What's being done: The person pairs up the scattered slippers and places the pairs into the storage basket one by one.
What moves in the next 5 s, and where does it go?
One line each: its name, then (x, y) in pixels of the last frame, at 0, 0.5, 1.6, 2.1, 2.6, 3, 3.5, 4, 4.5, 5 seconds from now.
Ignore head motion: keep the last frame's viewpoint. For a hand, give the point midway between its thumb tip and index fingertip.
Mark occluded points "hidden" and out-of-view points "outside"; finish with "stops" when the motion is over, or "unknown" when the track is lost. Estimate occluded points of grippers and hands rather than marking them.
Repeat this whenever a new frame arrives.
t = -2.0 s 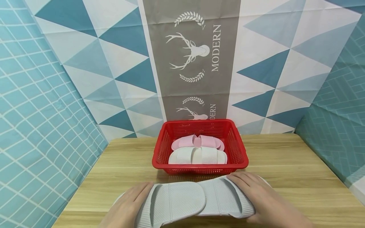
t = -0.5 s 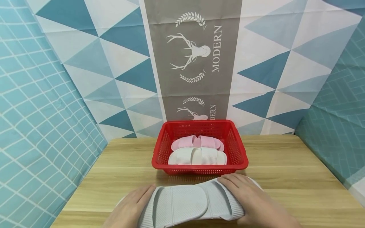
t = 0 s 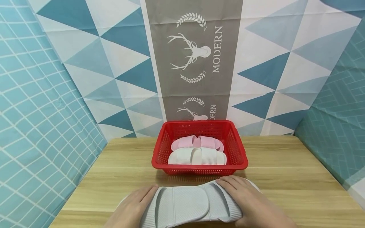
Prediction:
light grey ribbed slipper: (164, 206) (165, 207) (168, 207) (169, 208) (171, 208) (172, 208) (173, 208) (175, 209) (179, 213) (182, 211)
light grey ribbed slipper: (218, 201) (218, 202) (217, 203) (218, 204) (217, 204) (215, 205) (214, 206) (213, 207) (210, 211) (208, 209)
left hand: (158, 212) (159, 212) (162, 213) (162, 214) (163, 214) (165, 215) (166, 216) (168, 215) (173, 216) (177, 216)
right hand: (217, 207) (215, 207) (207, 209) (205, 210) (203, 210) (201, 210) (202, 211) (200, 212) (197, 216) (195, 216)

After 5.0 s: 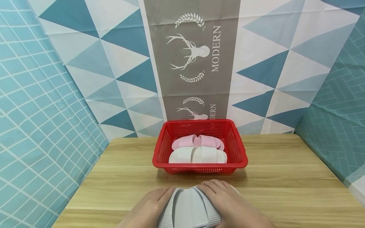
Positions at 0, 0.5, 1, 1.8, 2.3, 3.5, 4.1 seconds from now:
light grey ribbed slipper: (181, 208) (185, 204) (188, 201) (188, 200) (189, 196) (190, 198) (189, 201)
light grey ribbed slipper: (208, 206) (206, 203) (207, 200) (207, 199) (212, 195) (215, 196) (214, 199)
left hand: (177, 213) (180, 209) (186, 206) (187, 203) (164, 188) (166, 192) (164, 192)
right hand: (194, 213) (194, 209) (196, 205) (198, 202) (203, 199) (204, 200) (215, 190)

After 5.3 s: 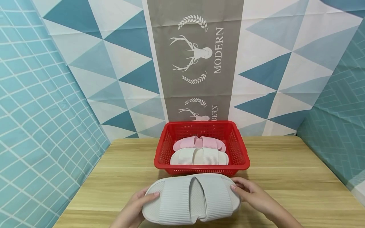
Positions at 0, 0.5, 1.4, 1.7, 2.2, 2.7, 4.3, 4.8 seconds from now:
light grey ribbed slipper: (184, 200) (182, 199) (183, 194) (183, 195) (184, 197) (184, 199) hidden (190, 148)
light grey ribbed slipper: (214, 196) (211, 196) (213, 190) (214, 191) (214, 192) (215, 193) hidden (217, 143)
left hand: (158, 192) (157, 190) (147, 175) (141, 163) (149, 157) (153, 152) stops

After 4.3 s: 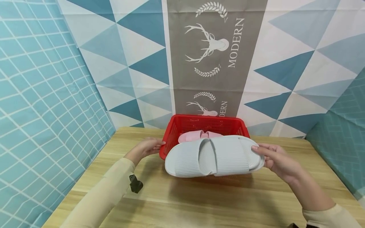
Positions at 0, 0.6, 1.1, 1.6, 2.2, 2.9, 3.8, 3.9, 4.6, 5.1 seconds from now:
light grey ribbed slipper: hidden (199, 142) (198, 137) (196, 137) (197, 134) (196, 126) (191, 126) (191, 125) (193, 122) (197, 127)
light grey ribbed slipper: hidden (227, 140) (227, 136) (224, 135) (224, 131) (222, 124) (212, 122) (211, 122) (213, 121) (216, 127)

